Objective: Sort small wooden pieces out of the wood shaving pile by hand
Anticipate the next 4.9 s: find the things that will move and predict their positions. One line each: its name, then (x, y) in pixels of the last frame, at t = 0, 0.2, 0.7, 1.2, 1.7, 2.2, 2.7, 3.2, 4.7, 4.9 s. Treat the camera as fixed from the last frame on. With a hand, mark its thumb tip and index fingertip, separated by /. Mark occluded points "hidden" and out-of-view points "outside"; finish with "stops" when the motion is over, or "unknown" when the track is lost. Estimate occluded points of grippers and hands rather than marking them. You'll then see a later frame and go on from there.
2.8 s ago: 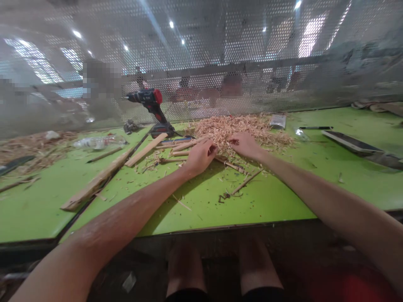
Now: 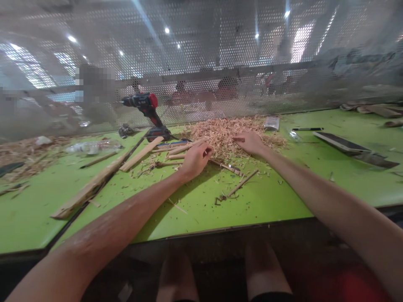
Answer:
left hand: (211, 151)/(211, 153) (209, 151)/(211, 153) (208, 151)/(209, 154) (210, 152)/(210, 154) (209, 151)/(211, 153) (206, 152)/(208, 154) (210, 152)/(211, 155) (212, 152)/(213, 155) (209, 148)/(218, 144) (209, 148)/(217, 144)

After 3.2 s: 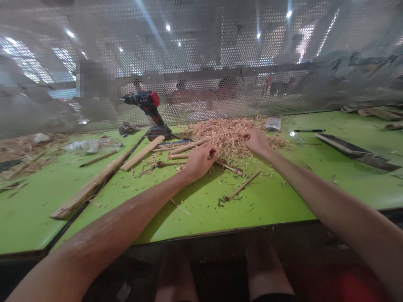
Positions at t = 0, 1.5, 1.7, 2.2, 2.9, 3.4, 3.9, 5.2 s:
thin wood sliver: hidden (245, 116) (243, 116) (245, 115) (214, 149) (232, 142) (225, 119) (210, 138)
left hand: (214, 153)/(215, 156) (211, 149)/(220, 145) (211, 149)/(219, 144) (212, 149)/(220, 147) (211, 150)/(212, 153) (212, 150)/(214, 153) (206, 141)/(207, 143) (211, 138)/(206, 144)
right hand: (248, 143)/(240, 143) (245, 119)/(244, 120) (243, 119)/(240, 120) (243, 121)/(240, 121) (219, 152)/(216, 160) (240, 138)/(233, 143) (225, 124)/(225, 125) (209, 137)/(211, 141)

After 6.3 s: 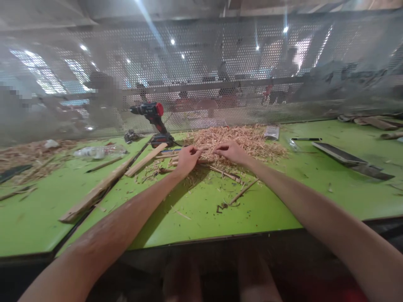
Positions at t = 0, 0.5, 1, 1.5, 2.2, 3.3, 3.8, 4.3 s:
thin wood sliver: (207, 149) (206, 153) (208, 155) stops
right hand: (208, 151)/(212, 156) (208, 159)/(210, 162) (209, 159)/(212, 162) (210, 159)/(213, 161) (211, 160)/(211, 161) (209, 163)/(211, 164) (208, 165)/(210, 164) (211, 162)/(212, 162)

